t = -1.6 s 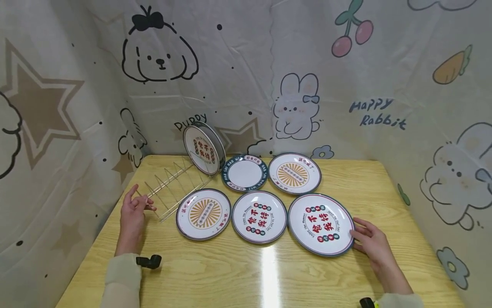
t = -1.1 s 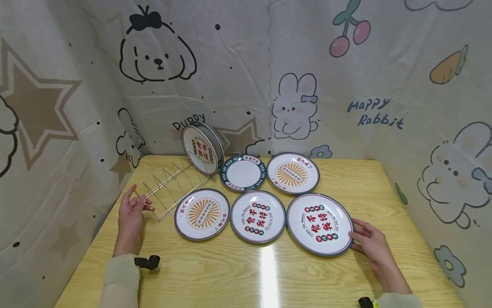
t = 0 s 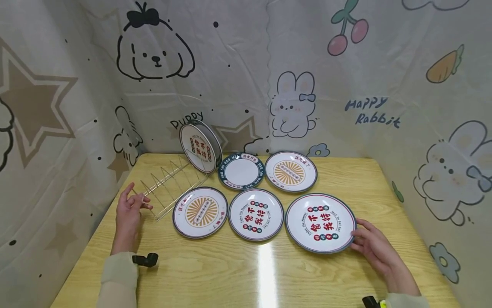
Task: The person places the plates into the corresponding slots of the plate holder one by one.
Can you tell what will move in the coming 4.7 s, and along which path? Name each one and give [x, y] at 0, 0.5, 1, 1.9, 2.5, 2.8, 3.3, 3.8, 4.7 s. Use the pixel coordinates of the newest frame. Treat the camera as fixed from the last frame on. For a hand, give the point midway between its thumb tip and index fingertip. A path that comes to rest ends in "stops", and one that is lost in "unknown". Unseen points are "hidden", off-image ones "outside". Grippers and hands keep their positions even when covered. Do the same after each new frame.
white plate with red characters: [321, 223] [318, 225] [323, 221] [320, 204] [298, 191] [280, 184] [256, 179] [241, 179] [225, 183]
right hand: [346, 222] [347, 223] [349, 221] [346, 210] [321, 196] [302, 188] [277, 183] [260, 179] [242, 183]

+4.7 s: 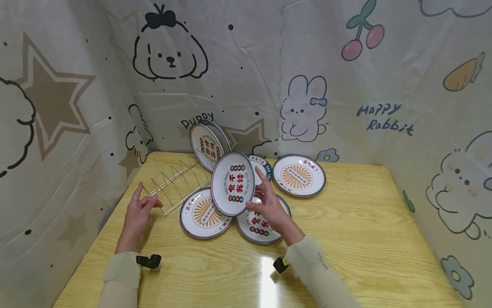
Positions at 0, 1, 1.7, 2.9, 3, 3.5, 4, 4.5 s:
white plate with red characters: [233, 184] [222, 174] [215, 167] [210, 164] [210, 164] [208, 161] [206, 158] [203, 156]
right hand: [250, 184] [233, 177] [226, 171] [221, 173] [222, 172] [221, 169] [219, 165] [218, 164]

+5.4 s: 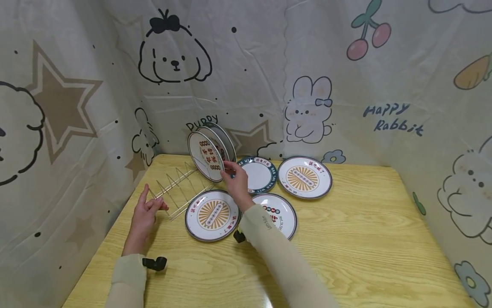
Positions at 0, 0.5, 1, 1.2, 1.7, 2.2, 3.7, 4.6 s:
right hand: [222, 166] [220, 166] [219, 166] [220, 167] [224, 169] [247, 169] [333, 180] [327, 185]

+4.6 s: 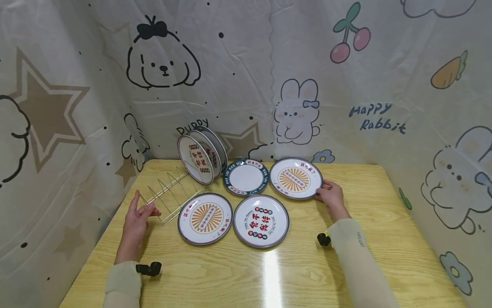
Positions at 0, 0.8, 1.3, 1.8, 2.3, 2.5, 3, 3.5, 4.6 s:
white plate with orange sunburst: [296, 179] [298, 180] [299, 180] [300, 179] [299, 176] [297, 173] [286, 175] [274, 174] [245, 179]
right hand: [317, 184] [320, 182] [319, 182] [320, 181] [321, 181] [318, 181] [308, 184] [294, 183] [264, 186]

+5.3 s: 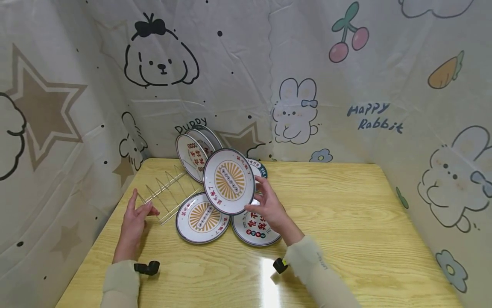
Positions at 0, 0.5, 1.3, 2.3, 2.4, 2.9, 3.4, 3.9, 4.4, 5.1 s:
white plate with orange sunburst: [229, 181] [219, 184] [206, 178] [200, 176] [200, 176] [197, 175] [196, 172] [195, 168] [192, 167] [188, 165]
right hand: [247, 190] [236, 192] [220, 187] [213, 186] [212, 186] [210, 184] [211, 180] [211, 176] [209, 175] [204, 175]

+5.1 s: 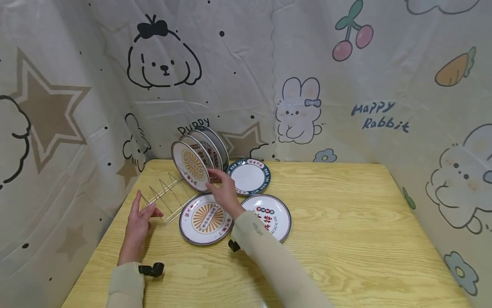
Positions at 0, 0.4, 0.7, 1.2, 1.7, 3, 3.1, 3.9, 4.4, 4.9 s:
right hand: [207, 176] [206, 177] [206, 178] [207, 179] [219, 180] [294, 202] [294, 204] [285, 211] [287, 212] [289, 212]

